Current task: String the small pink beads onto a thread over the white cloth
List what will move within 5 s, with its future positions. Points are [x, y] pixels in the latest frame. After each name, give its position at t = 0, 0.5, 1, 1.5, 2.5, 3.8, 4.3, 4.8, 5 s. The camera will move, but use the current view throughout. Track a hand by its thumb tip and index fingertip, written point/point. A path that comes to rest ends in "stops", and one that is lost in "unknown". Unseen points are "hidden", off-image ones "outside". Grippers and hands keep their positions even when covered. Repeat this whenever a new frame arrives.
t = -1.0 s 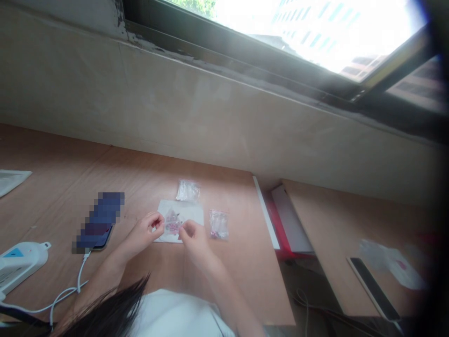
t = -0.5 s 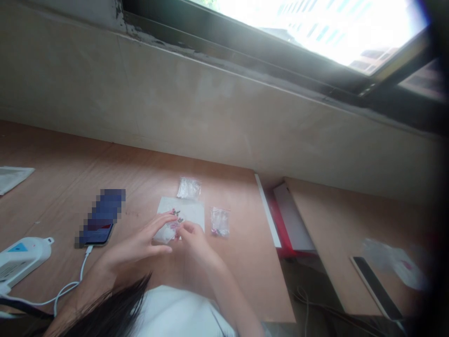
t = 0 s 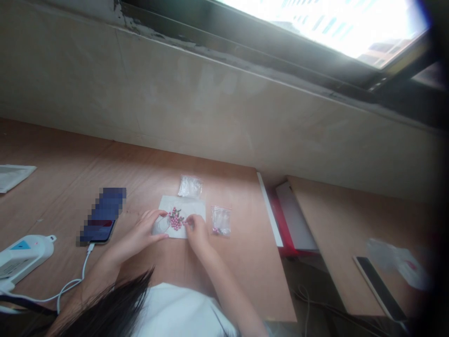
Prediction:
small clear zip bag: [161, 225] [164, 224] [164, 223] [164, 223] [164, 222] [166, 219] [172, 220] [179, 225] [182, 224]
left hand: [167, 232]/[169, 216] [170, 231]/[170, 215] [171, 230]/[171, 215] [170, 229]/[169, 215] [170, 228]/[170, 215] [173, 225]/[172, 208] [177, 223]/[175, 208] [173, 215]/[173, 216] [176, 216]/[176, 218]
right hand: [189, 224]/[187, 222] [181, 220]/[180, 218] [183, 222]/[181, 222] [184, 223]/[183, 223] [181, 217]/[181, 215] [184, 216]/[184, 216] [170, 225]/[171, 222] [191, 218]/[188, 213] [193, 218]/[191, 221]

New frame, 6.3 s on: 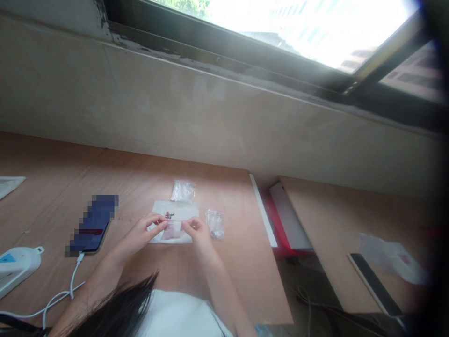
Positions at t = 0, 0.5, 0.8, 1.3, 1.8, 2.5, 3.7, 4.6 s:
small clear zip bag: [173, 230] [183, 227] [212, 223] [216, 223] stops
small clear zip bag: [183, 191] [183, 191] [183, 191] [183, 191] [182, 189] [179, 217] [165, 228] [148, 223]
left hand: [167, 222]/[169, 228] [165, 216]/[168, 217] [158, 221]/[159, 224] [156, 223]/[157, 227] [155, 223]/[158, 225] [165, 217]/[169, 218] [166, 226]/[167, 222] [153, 232]/[153, 215]
right hand: [183, 221]/[184, 228] [191, 224]/[192, 227] [218, 220]/[218, 223] [224, 221]/[227, 220] [191, 200]/[186, 196] [191, 220]/[190, 221] [176, 229]/[176, 234] [176, 216]/[172, 213]

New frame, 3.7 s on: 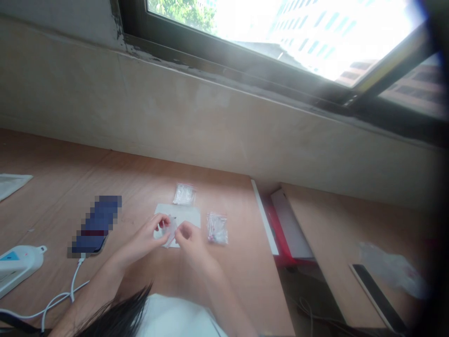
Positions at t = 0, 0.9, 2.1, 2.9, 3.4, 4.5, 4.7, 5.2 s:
small clear zip bag: [169, 231] [152, 226] stops
left hand: [169, 230]/[170, 226] [155, 235]/[155, 218] [159, 231]/[157, 218] [159, 231]/[156, 218] [159, 230]/[155, 219] [159, 230]/[159, 211] stops
right hand: [179, 233]/[179, 238] [178, 220]/[174, 217] [172, 217]/[173, 216] [170, 219]/[170, 217] [167, 220]/[168, 218] stops

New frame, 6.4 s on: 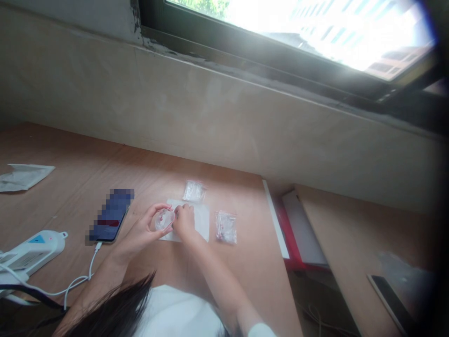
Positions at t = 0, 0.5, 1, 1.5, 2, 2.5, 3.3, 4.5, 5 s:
small clear zip bag: [163, 220] [167, 219] [173, 227] [178, 222] [185, 234] [189, 235] [191, 233] [190, 232] [229, 228]
left hand: [171, 226]/[170, 208] [173, 227]/[172, 209] [177, 232]/[175, 212] [184, 224]/[173, 210] [178, 216]/[177, 222] [180, 221]/[181, 226] [184, 223]/[183, 229] [179, 219]/[177, 225] [168, 218]/[168, 221]
right hand: [176, 215]/[175, 215] [182, 210]/[182, 212] [197, 222]/[196, 222] [179, 236]/[179, 225] [191, 222]/[190, 222] [195, 220]/[195, 225] [190, 222]/[192, 227] [189, 226]/[188, 228] [232, 223]/[232, 225]

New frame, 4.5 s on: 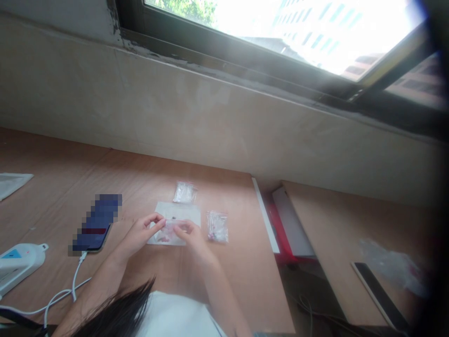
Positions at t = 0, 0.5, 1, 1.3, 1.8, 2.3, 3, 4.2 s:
small clear zip bag: [170, 232] [216, 226] stops
small clear zip bag: [184, 192] [184, 192] [184, 192] [184, 191] [185, 213] [178, 226] [168, 225] [165, 232]
left hand: [166, 221]/[165, 227] [158, 221]/[157, 224] [157, 225]/[159, 226] [156, 225]/[159, 226] [157, 220]/[160, 221] [167, 229]/[170, 231] [170, 231]/[170, 238] [162, 232]/[172, 221]
right hand: [177, 227]/[176, 230] [222, 222]/[222, 223] [205, 211]/[207, 203] [189, 201]/[184, 199] [199, 203]/[197, 202] [191, 217]/[190, 217] [172, 227]/[171, 233] [177, 230]/[176, 236]

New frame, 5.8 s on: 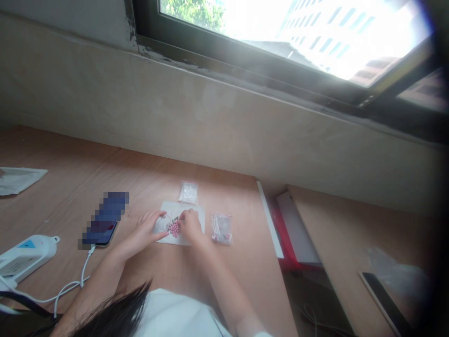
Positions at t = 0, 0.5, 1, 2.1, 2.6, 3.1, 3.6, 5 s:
small clear zip bag: [162, 225] [163, 225] [162, 225] [163, 226] [165, 226] [165, 223] [165, 223] [178, 231]
left hand: [167, 231]/[167, 215] [169, 230]/[168, 216] [168, 231]/[168, 216] [168, 233]/[170, 218] [170, 232]/[171, 216] [170, 229]/[174, 211] [172, 229]/[176, 212] [171, 223]/[170, 230]
right hand: [182, 221]/[180, 220] [178, 224]/[180, 222] [181, 229]/[180, 229] [177, 235]/[178, 232] [178, 223]/[179, 219] [178, 234]/[178, 231] [180, 233]/[178, 232] [187, 221]/[183, 227]

